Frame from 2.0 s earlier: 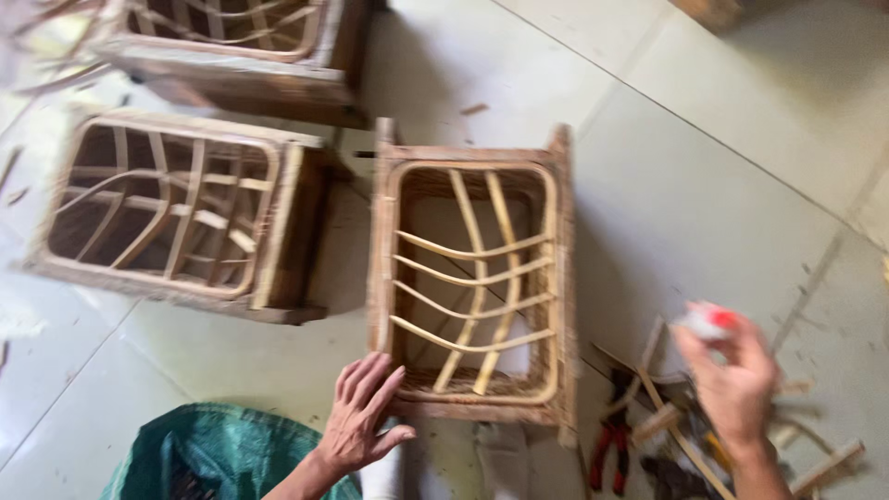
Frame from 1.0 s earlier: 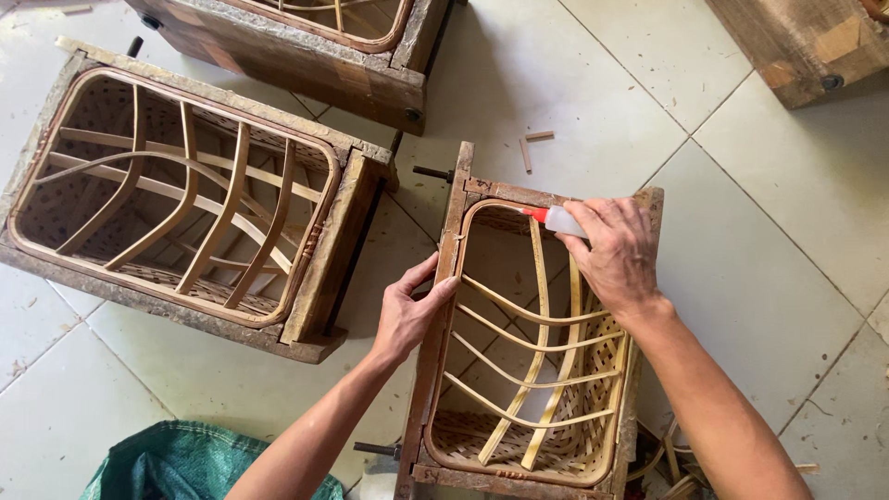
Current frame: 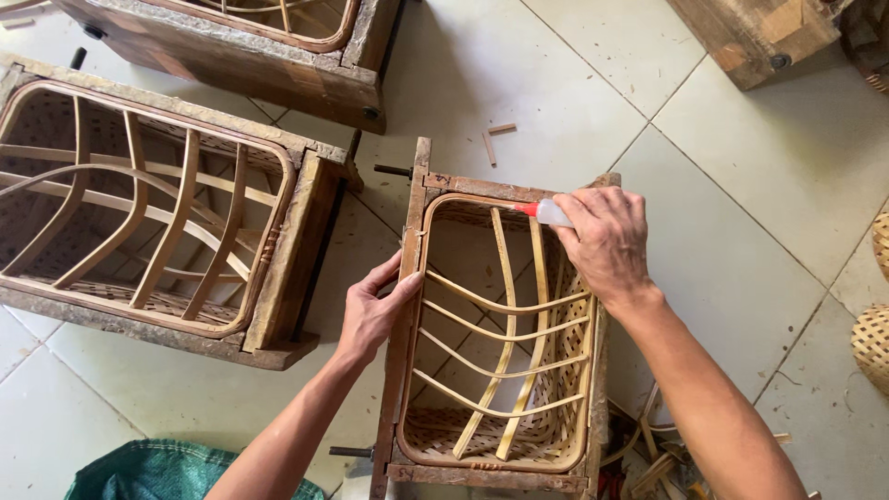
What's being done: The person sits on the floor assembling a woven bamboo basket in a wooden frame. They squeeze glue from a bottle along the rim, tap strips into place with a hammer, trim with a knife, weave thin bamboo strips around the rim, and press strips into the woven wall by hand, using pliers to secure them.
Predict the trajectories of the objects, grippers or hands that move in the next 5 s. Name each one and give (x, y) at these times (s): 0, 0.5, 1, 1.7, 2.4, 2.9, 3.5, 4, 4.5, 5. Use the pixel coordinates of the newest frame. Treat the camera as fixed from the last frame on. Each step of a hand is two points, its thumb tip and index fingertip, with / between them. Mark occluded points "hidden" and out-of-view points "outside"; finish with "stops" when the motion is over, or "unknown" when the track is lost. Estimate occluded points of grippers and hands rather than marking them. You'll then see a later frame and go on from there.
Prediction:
small white glue bottle with red nozzle: (551, 212) (584, 218) (572, 217) (608, 225) (641, 253) (596, 328) (596, 343) (591, 370) (585, 413) (577, 466)
left hand: (417, 278)/(408, 249) (413, 278)/(405, 249) (409, 279)/(401, 250) (406, 280)/(399, 251) (399, 282)/(391, 253) (391, 316)/(381, 286) (402, 319)/(388, 284) stops
right hand: (550, 224)/(557, 198) (581, 229)/(591, 205) (570, 226)/(580, 203) (604, 235)/(615, 211) (636, 268)/(653, 244) (595, 331)/(592, 336) (597, 350)/(591, 351) (591, 368)/(589, 381) (586, 415)/(582, 420) (575, 469)/(573, 475)

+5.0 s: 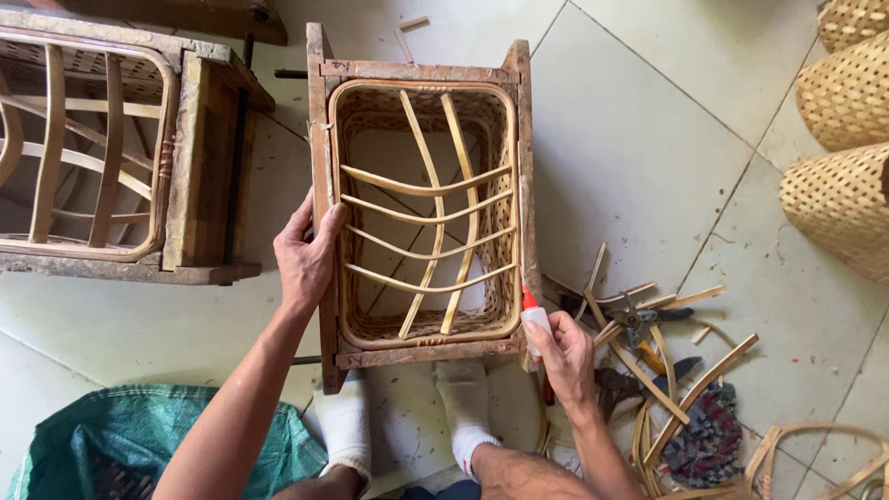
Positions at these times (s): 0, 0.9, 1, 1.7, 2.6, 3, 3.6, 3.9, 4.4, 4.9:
small white glue bottle with red nozzle: (535, 324) (533, 379) (530, 384) (526, 347) (482, 344) (474, 340) (450, 339) (448, 335) (381, 248) (363, 253)
left hand: (338, 210)/(319, 182) (331, 227)/(315, 199) (330, 268)/(314, 236) (352, 354)/(325, 311) (357, 348)/(330, 302) (360, 347)/(335, 300) (363, 344)/(339, 296) (365, 342)/(343, 296) (354, 314)/(344, 289) (354, 313)/(346, 288)
right hand: (532, 324)/(533, 333) (527, 380)/(531, 387) (524, 395)/(532, 385) (535, 360)/(532, 330) (494, 361)/(486, 327) (484, 355)/(476, 322) (459, 356)/(453, 321) (460, 346)/(452, 316) (398, 231)/(369, 229) (375, 247)/(348, 237)

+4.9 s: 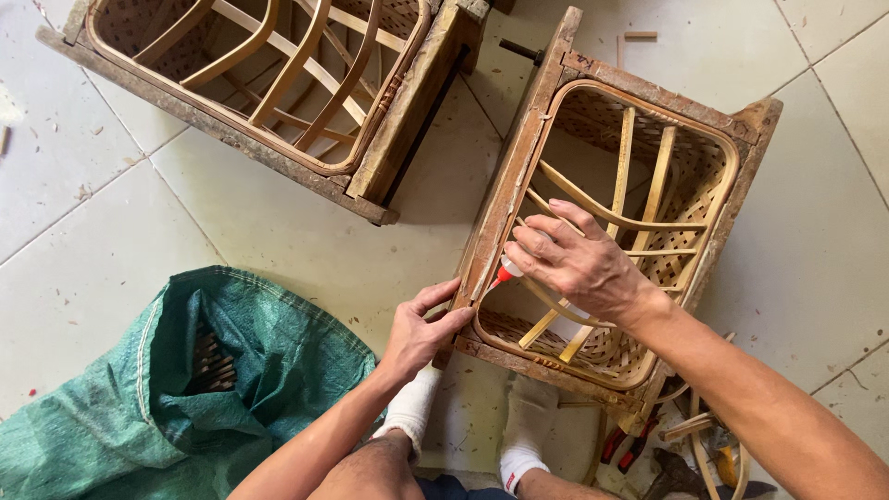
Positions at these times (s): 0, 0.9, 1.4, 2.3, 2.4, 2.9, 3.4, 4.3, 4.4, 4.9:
small white glue bottle with red nozzle: (514, 265) (538, 208) (541, 190) (552, 147) (565, 133) (564, 129) (572, 109) (590, 66) (590, 66) (622, 55)
right hand: (525, 263)/(508, 245) (553, 200)/(535, 187) (561, 174)/(541, 166) (569, 124)/(555, 119) (580, 111)/(564, 107) (585, 105)/(567, 100) (590, 90)/(576, 83) (607, 47)/(597, 41) (606, 44)/(597, 40) (638, 29)/(628, 21)

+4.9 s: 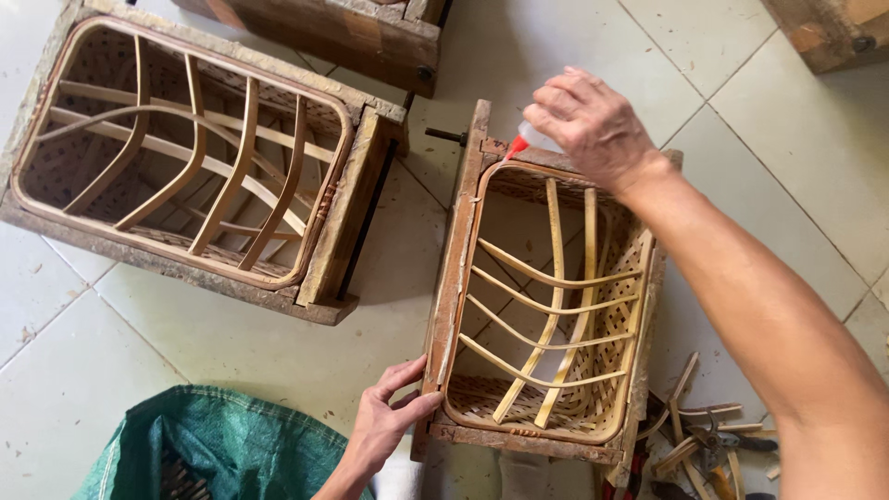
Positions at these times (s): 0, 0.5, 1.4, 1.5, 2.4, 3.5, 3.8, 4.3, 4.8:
small white glue bottle with red nozzle: (535, 136) (547, 181) (497, 278) (519, 263) (642, 372) (655, 304) (651, 345) (649, 347) (663, 272)
right hand: (544, 114)/(533, 109) (552, 168)/(560, 167) (503, 258)/(495, 253) (527, 253)/(521, 241) (647, 372)/(635, 376) (659, 303)/(649, 316) (655, 346)/(644, 353) (654, 348)/(644, 349) (668, 269)/(659, 283)

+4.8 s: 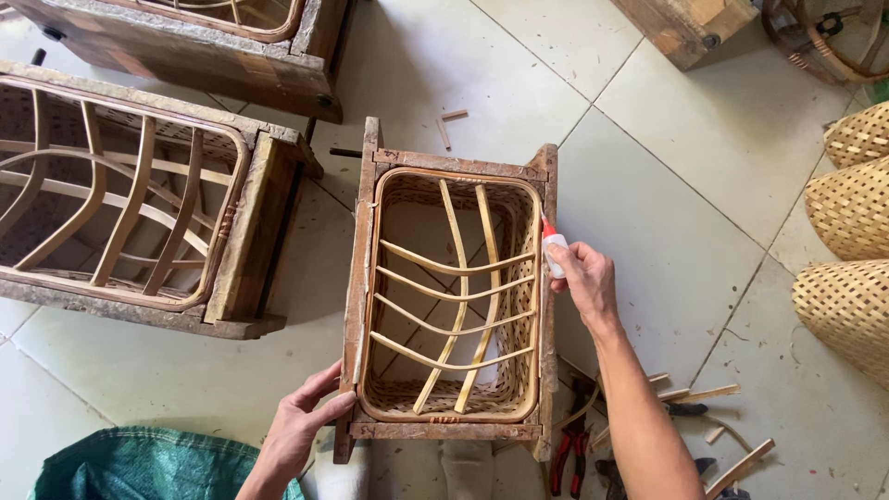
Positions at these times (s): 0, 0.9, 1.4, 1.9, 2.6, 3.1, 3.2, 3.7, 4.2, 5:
small white glue bottle with red nozzle: (554, 251) (543, 188) (535, 185) (515, 175) (538, 368) (475, 423) (474, 422) (487, 420) (618, 314) (600, 282)
left hand: (348, 397)/(347, 361) (353, 399)/(350, 358) (354, 397)/(354, 356) (357, 394)/(354, 353) (359, 398)/(355, 360) (376, 419)/(355, 364) (376, 420)/(355, 364) (377, 420)/(358, 365) (323, 283)/(349, 279) (356, 145)/(391, 163)
right hand: (555, 247)/(555, 262) (541, 200)/(546, 174) (537, 200)/(540, 173) (515, 187)/(518, 164) (529, 388)/(536, 355) (483, 439)/(480, 406) (482, 439)/(478, 407) (499, 438)/(494, 405) (603, 314)/(616, 303) (552, 184)/(526, 200)

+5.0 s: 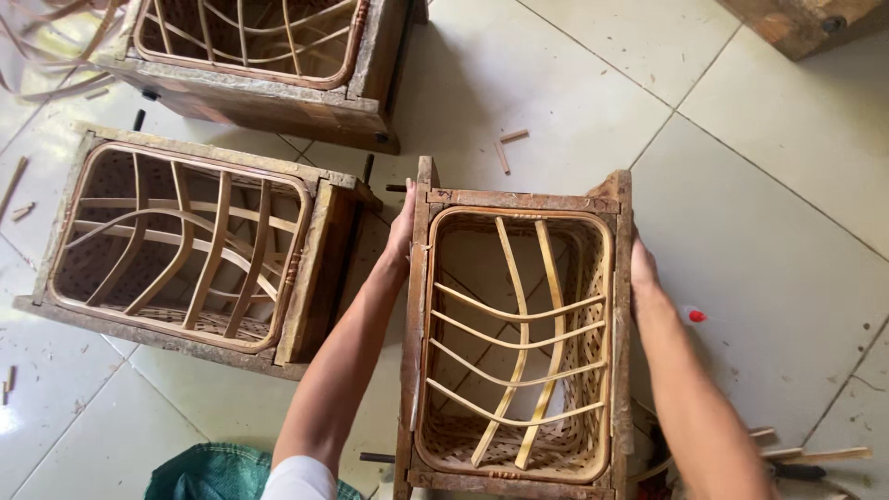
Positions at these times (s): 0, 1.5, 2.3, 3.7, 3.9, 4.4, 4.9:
small white glue bottle with red nozzle: (689, 315) (689, 315) (515, 316) (466, 304) (467, 303) (464, 340) (463, 365)
wooden frame holding a woven bamboo basket: (518, 343) (512, 306) (532, 318) stops
left hand: (410, 176)/(447, 188) (416, 452)/(410, 434) (446, 298)/(426, 277) stops
right hand: (628, 207)/(597, 221) (676, 390)/(701, 358) (496, 327)/(511, 319) (458, 305)/(473, 307) (463, 303)/(473, 304) (450, 352)/(472, 358) (472, 375)/(479, 387)

